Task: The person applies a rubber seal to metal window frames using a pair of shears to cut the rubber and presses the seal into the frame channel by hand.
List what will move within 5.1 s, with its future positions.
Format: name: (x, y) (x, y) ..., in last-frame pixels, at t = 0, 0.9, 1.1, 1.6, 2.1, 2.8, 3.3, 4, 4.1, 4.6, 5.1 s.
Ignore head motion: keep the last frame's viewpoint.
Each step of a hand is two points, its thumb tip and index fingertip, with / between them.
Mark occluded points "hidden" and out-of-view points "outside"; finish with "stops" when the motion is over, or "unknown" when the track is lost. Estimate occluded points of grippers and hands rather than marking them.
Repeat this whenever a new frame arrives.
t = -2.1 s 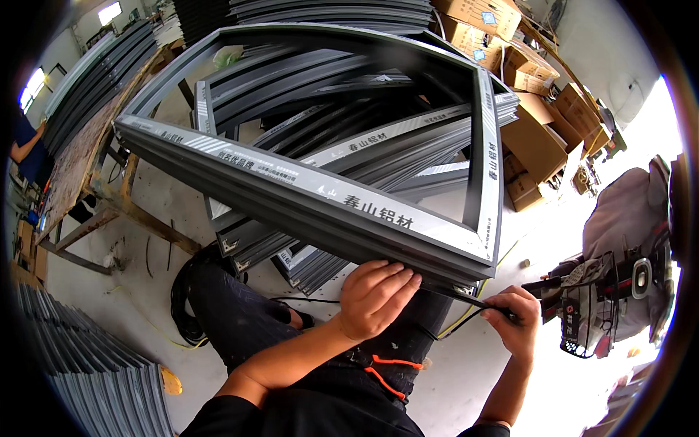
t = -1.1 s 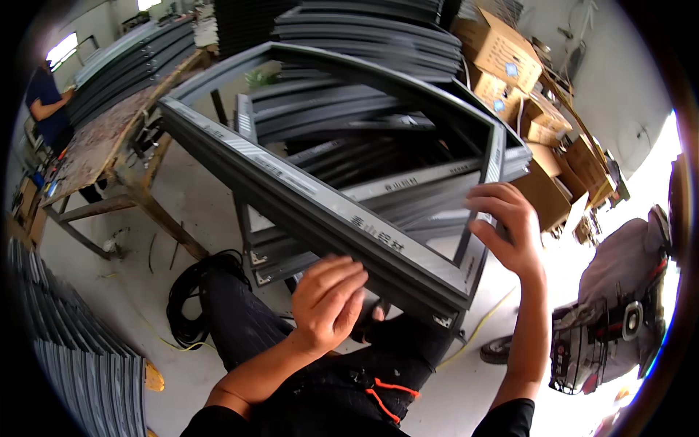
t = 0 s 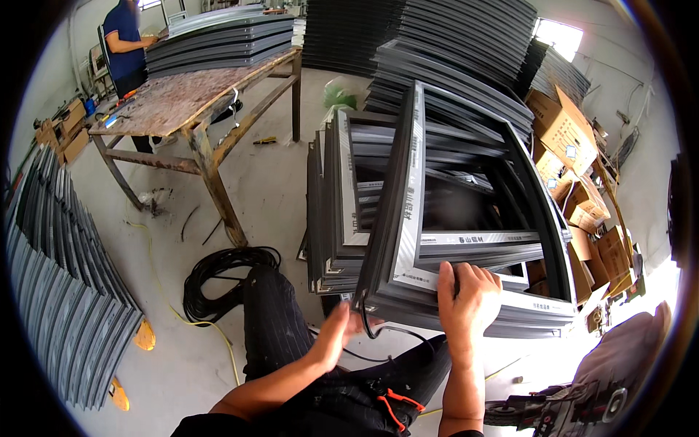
orange-handled shears: (393, 404) (402, 388) (413, 379) (397, 348) (385, 337) (393, 359) (384, 340) (380, 338) (380, 337) (384, 340) (394, 375)
black rubber seal strip: (369, 328) (349, 313) (352, 315) (357, 316) (357, 316) (355, 316) (356, 318) (353, 315) stops
left hand: (347, 304)/(371, 308) (340, 319)/(347, 328) (346, 320)/(352, 328) (354, 319)/(352, 328) (349, 320)/(346, 321) (350, 320)/(352, 332) (349, 322)/(349, 331) (347, 322)/(338, 320) (348, 321)/(339, 319) (348, 319)/(343, 317) (345, 320)/(344, 325)
right hand: (449, 267)/(456, 283) (394, 391)/(396, 373) (420, 383)/(399, 371) (392, 371)/(397, 362) (382, 359)/(388, 348) (391, 376)/(396, 363) (387, 359)/(388, 340) (384, 358)/(378, 335) (384, 358)/(378, 335) (385, 355)/(384, 338) (394, 390)/(396, 376)

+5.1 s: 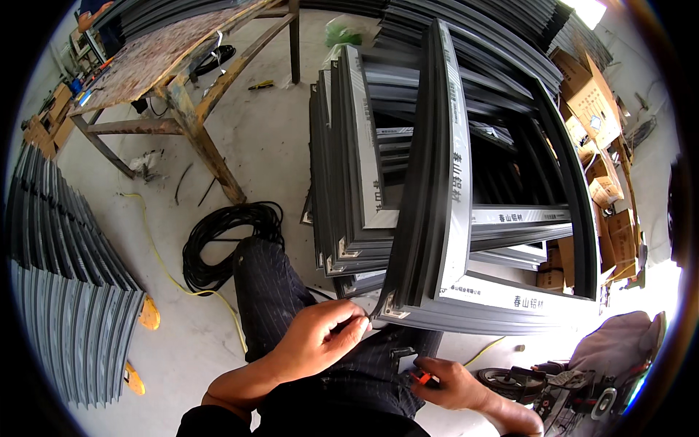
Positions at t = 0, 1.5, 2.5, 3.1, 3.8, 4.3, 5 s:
orange-handled shears: (415, 371) (403, 347) (422, 398) stops
black rubber seal strip: (372, 316) (371, 316) (368, 324) (370, 332) (402, 330) (407, 323) (409, 323)
left hand: (366, 324)/(364, 327) (360, 320)/(353, 316) (365, 334)/(365, 329) (386, 282)/(379, 296) (376, 302)/(377, 317) (383, 311)/(381, 326) (394, 318)/(395, 326)
right hand: (415, 389)/(418, 372) (400, 360)/(400, 337) (342, 376)/(367, 338) (369, 379)/(361, 372) (434, 348)/(431, 341) (438, 340)/(433, 326) (436, 336)/(430, 321)

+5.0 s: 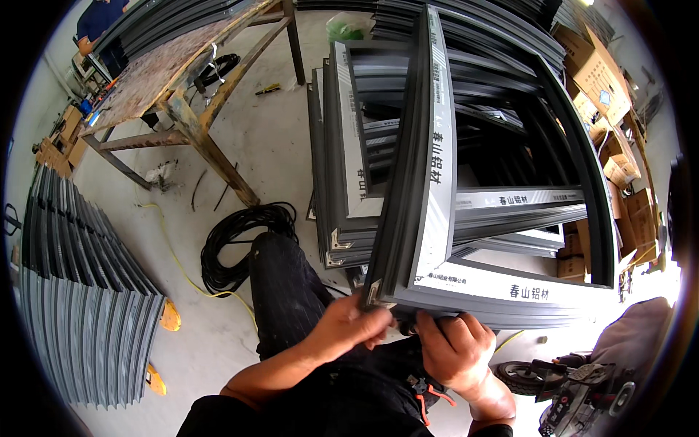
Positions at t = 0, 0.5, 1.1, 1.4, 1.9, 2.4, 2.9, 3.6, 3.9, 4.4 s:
dark metal window frame with white printed film: (491, 177) (490, 176) (476, 170) (479, 166) (439, 151) (407, 142) (413, 145) (410, 149) (406, 151) (402, 155)
black rubber seal strip: (404, 316) (381, 302) (459, 315) (481, 299) (366, 271) (325, 264) (335, 270) (341, 276) (354, 287) (382, 301)
left hand: (387, 310)/(391, 319) (358, 282)/(368, 303) (350, 267)/(364, 297) (373, 279)/(385, 301) (257, 183)/(255, 210) (225, 146)/(237, 161) (235, 151)/(244, 166) (248, 167)/(261, 187) (264, 183)/(279, 207) (300, 221)/(323, 252)
right hand: (433, 331)/(425, 314) (412, 328)/(402, 302) (568, 335)/(581, 319) (584, 285)/(584, 277) (495, 314)/(512, 283) (459, 377)/(465, 365) (476, 381)/(483, 375) (476, 383)/(480, 377) (480, 375)/(484, 364) (472, 376)/(475, 365)

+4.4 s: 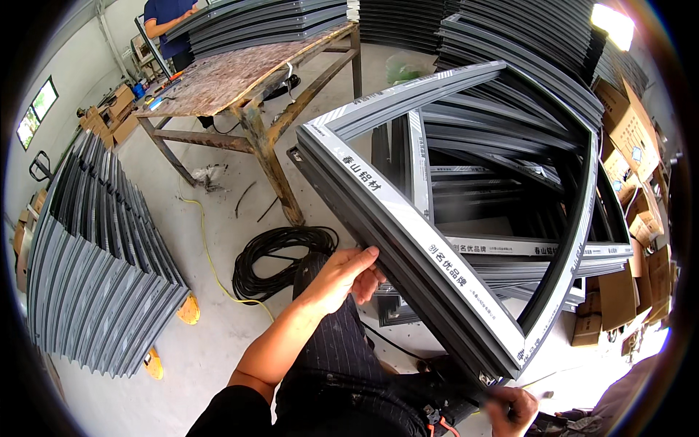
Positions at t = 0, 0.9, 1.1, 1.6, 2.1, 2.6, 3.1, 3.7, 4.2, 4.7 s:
dark metal window frame with white printed film: (461, 202) (462, 203) (461, 206) (468, 207) (469, 210) (468, 208) (469, 210) (475, 214) (478, 195) (479, 211)
black rubber seal strip: (428, 326) (436, 343) (434, 343) (446, 354) (471, 381) (470, 378) (472, 380) (480, 393) (473, 388) (349, 390)
left hand: (370, 246)/(382, 276) (390, 273)/(391, 301) (385, 270)/(392, 293) (407, 298)/(408, 316) (451, 353)/(447, 369) (358, 244)/(362, 268) (456, 355)/(449, 371) (472, 380)/(468, 393) (455, 355)/(468, 362) (326, 319)/(350, 318)
right hand: (490, 403)/(496, 393) (489, 402)/(496, 391) (483, 404)/(493, 394) (482, 408)/(499, 395) (481, 404)/(495, 398) (486, 399)/(497, 394) (483, 397)/(496, 392) (482, 403)/(495, 394) (538, 248)/(548, 259) (477, 273)/(493, 297)

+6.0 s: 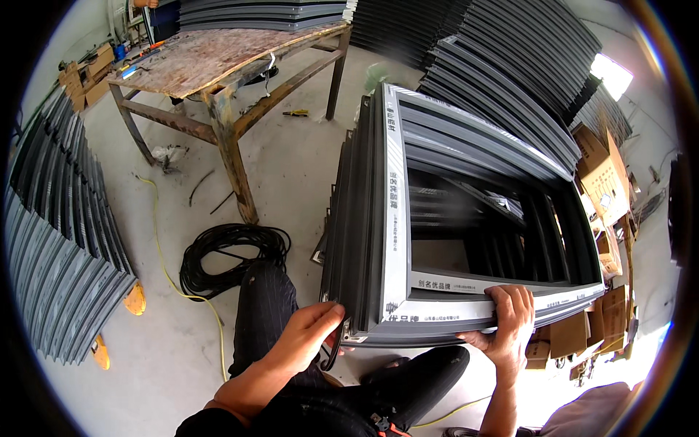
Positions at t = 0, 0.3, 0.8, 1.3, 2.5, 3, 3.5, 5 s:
dark metal window frame with white printed film: (481, 224) (475, 227) (484, 232) (491, 226) (478, 218) (466, 216) (461, 215) (458, 211)
black rubber seal strip: (329, 355) (335, 361) (346, 381) (332, 350) (318, 318) (332, 322) stops
left hand: (337, 309)/(350, 325) (338, 330)/(347, 346) (355, 351)/(357, 365) (338, 302)/(343, 318) (314, 258)/(322, 276) (301, 232)/(314, 235) (369, 198)/(372, 179) (356, 242)/(363, 221)
right hand: (452, 334)/(494, 295) (453, 344)/(495, 310) (458, 364)/(498, 330) (459, 326)/(500, 301) (468, 327)/(458, 329) (509, 321)/(506, 316) (525, 319)/(521, 311) (529, 306)/(527, 304)

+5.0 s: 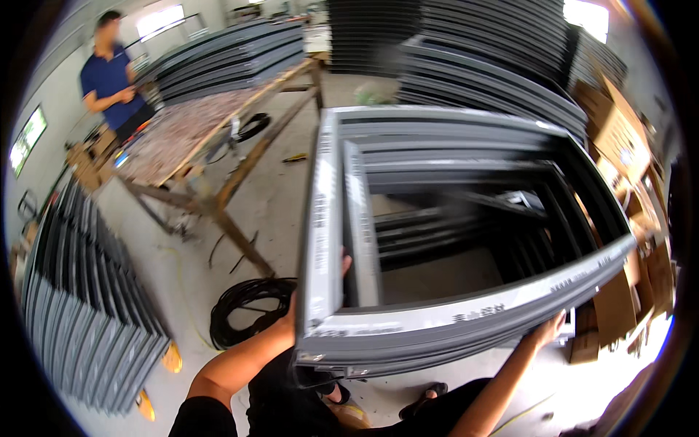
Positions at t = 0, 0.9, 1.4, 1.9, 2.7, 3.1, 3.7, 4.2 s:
dark metal window frame with white printed film: (459, 229) (449, 238) (441, 233) (432, 243) stops
orange-handled shears: outside outside outside outside outside outside (324, 401) (327, 405)
black rubber seal strip: (301, 380) (295, 406) (299, 401) (291, 406) (302, 389) (292, 381) (283, 380) (284, 381)
left hand: (335, 295)/(341, 271) (315, 338)/(322, 347) (317, 309)/(324, 319) (304, 395)/(320, 411) (315, 398)/(318, 413) (299, 387)/(299, 397) (289, 385)/(285, 381) (288, 390)/(283, 382)
right hand: (563, 312)/(562, 308) (440, 339)/(455, 320) (447, 331)/(456, 321) outside/(386, 436) outside/(401, 433) outside (306, 417)/(321, 413) (309, 412)/(324, 402)

